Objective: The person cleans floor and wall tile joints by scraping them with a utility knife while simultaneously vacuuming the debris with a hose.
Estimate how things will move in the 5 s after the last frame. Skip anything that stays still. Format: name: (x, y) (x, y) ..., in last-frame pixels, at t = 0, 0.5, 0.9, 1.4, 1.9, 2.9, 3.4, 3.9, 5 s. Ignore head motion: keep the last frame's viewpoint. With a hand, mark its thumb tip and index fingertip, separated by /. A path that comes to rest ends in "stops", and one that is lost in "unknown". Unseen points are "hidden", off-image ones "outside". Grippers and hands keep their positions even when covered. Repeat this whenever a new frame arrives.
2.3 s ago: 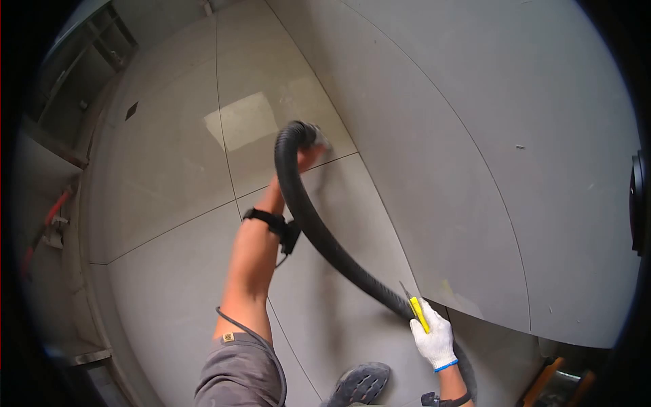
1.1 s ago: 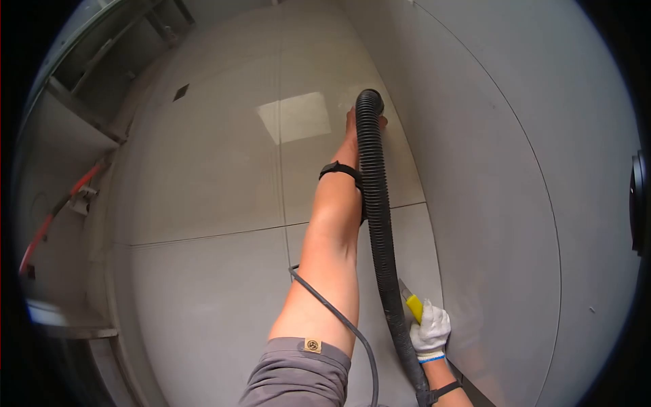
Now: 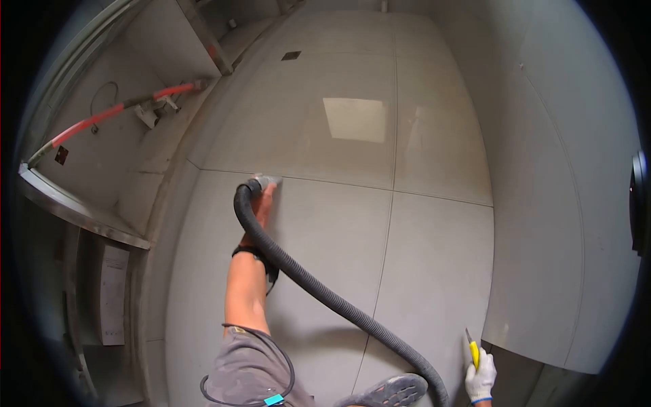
gray ribbed vacuum hose with taped nozzle: (295, 272) (298, 225) (293, 214) (281, 215) (305, 228) (215, 289) (225, 289) (212, 287) (230, 330)
yellow utility knife: (474, 351) (464, 348) (420, 325) (372, 297) (370, 290) (375, 290) (376, 289) (378, 290) (386, 275)
left hand: (273, 184)/(269, 181) (282, 136)/(276, 136) (282, 130)/(276, 130) (287, 128)/(281, 127) (325, 141)/(317, 135) (210, 215)/(204, 210) (225, 218)/(220, 211) (188, 218)/(185, 216) (275, 285)/(270, 275)
right hand: (473, 367)/(482, 350) (464, 362)/(471, 345) (419, 341)/(425, 324) (379, 313)/(381, 292) (374, 307)/(381, 289) (377, 305)/(382, 289) (379, 304)/(382, 289) (381, 303)/(382, 289) (386, 290)/(393, 280)

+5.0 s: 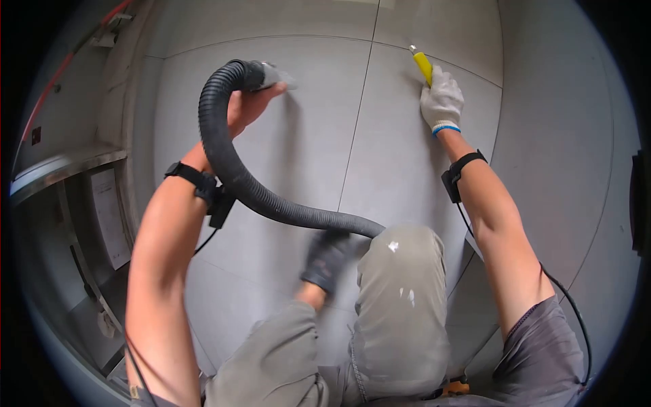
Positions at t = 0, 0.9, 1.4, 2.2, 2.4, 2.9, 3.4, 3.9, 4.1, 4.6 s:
gray ribbed vacuum hose with taped nozzle: (234, 178) (275, 119) (372, 199) (307, 115) (285, 115) (264, 75) (169, 60) (166, 56) (166, 57) (165, 51)
yellow utility knife: (423, 64) (422, 64) (446, 226) (447, 247) (459, 226) (457, 37) outside outside outside outside
left hand: (282, 87)/(272, 78) (352, 52)/(353, 33) outside outside (366, 24)/(379, 8) (295, 0)/outside (190, 9)/(184, 6) (190, 8)/(184, 5) (190, 7)/(186, 5) (207, 5)/outside
right hand: (428, 85)/(434, 69) (431, 82)/(434, 75) (439, 243)/(445, 237) (444, 264)/(451, 251) (451, 242)/(457, 228) (458, 42)/(464, 34) outside outside outside outside

